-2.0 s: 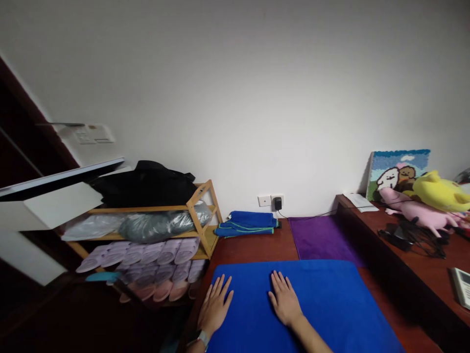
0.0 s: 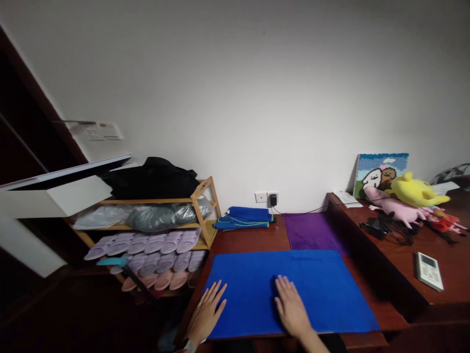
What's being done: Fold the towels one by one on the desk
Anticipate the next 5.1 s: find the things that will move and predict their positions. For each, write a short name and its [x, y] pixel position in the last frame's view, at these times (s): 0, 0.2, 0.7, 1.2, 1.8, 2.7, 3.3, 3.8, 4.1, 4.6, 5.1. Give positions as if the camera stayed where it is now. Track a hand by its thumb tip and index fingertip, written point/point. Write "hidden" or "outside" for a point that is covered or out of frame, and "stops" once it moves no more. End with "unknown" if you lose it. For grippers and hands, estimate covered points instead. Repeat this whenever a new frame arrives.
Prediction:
left hand: [224, 301]/[226, 284] [224, 301]/[226, 284] [224, 300]/[226, 283] [224, 302]/[226, 283] [224, 296]/[227, 283] [230, 267]/[229, 255] stops
right hand: [275, 297]/[275, 279] [252, 305]/[253, 286] [356, 302]/[352, 281] [264, 278]/[265, 264] [312, 263]/[313, 252] [271, 265]/[270, 253] [332, 263]/[336, 253] [307, 259]/[309, 248] [250, 276]/[249, 262] [326, 261]/[328, 247] [287, 256]/[288, 244]

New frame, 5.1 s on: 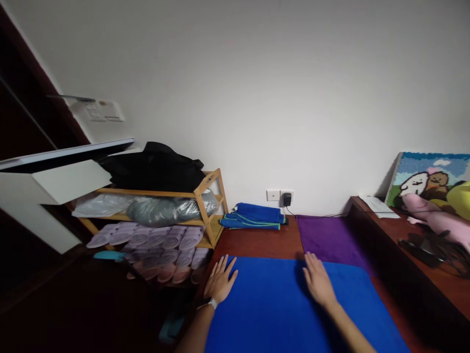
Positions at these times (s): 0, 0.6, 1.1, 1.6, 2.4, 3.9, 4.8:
right hand: [304, 269]/[304, 253] [313, 275]/[314, 260] [350, 274]/[352, 259] [240, 275]/[243, 261] [355, 282]/[357, 269] [357, 281]/[359, 267] [311, 276]/[313, 262]

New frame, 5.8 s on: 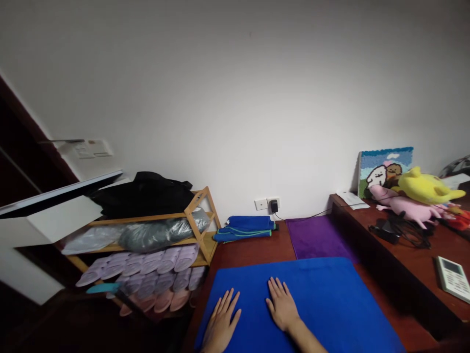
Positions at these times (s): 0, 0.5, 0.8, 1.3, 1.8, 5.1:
blue towel: [292, 305] [292, 305] [292, 305] [292, 305] [292, 305] [247, 313]
right hand: [267, 298]/[268, 280] [362, 298]/[358, 283] [324, 304]/[322, 286] [306, 325]/[306, 302] [368, 288]/[365, 279] [221, 280]/[217, 282]

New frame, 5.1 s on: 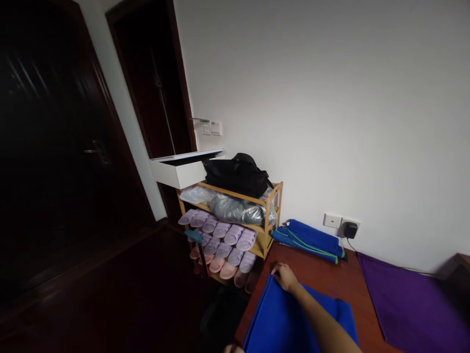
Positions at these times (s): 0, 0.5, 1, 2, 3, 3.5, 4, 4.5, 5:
blue towel: [300, 331] [301, 313] [292, 334] outside outside [317, 349] [323, 346] [325, 341] [325, 341]
right hand: [276, 275]/[271, 275] [275, 278]/[271, 279] [319, 269]/[314, 266] unknown

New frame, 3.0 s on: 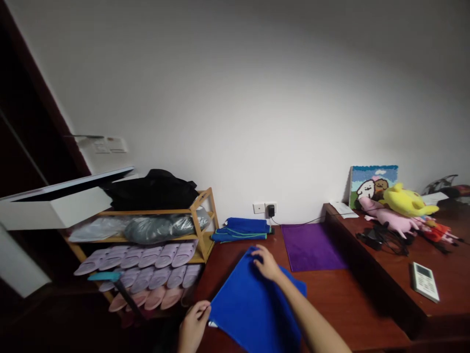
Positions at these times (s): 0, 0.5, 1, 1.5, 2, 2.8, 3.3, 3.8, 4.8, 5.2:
blue towel: [258, 303] [250, 313] [254, 309] stops
left hand: [212, 306]/[210, 308] [200, 328]/[202, 328] [208, 340]/[210, 342] unknown
right hand: [257, 260]/[254, 258] [280, 307]/[281, 294] [285, 279]/[285, 269] [280, 278]/[284, 266] [284, 283]/[284, 271] [282, 276]/[283, 264] [279, 275]/[282, 264] [281, 281]/[282, 269] [282, 294]/[285, 280] [281, 292]/[285, 279]

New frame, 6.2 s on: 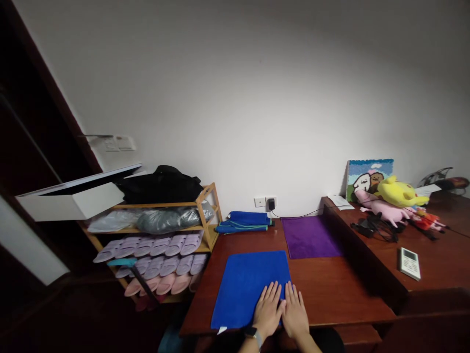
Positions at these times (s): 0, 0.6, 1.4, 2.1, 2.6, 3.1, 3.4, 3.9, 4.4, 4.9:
left hand: [283, 302]/[283, 284] [234, 310]/[231, 292] [273, 299]/[273, 283] [229, 300]/[225, 283] [231, 293]/[226, 278] [235, 294]/[231, 280] [245, 283]/[240, 270] [265, 282]/[263, 268] [240, 281]/[236, 269] [239, 281]/[236, 268]
right hand: [282, 302]/[284, 287] [283, 305]/[288, 289] [283, 314]/[285, 298] [279, 284]/[284, 272] [279, 285]/[285, 272] [279, 286]/[285, 272] [279, 284]/[285, 272] [280, 283]/[285, 271] [279, 271]/[283, 261] [277, 261]/[282, 252]

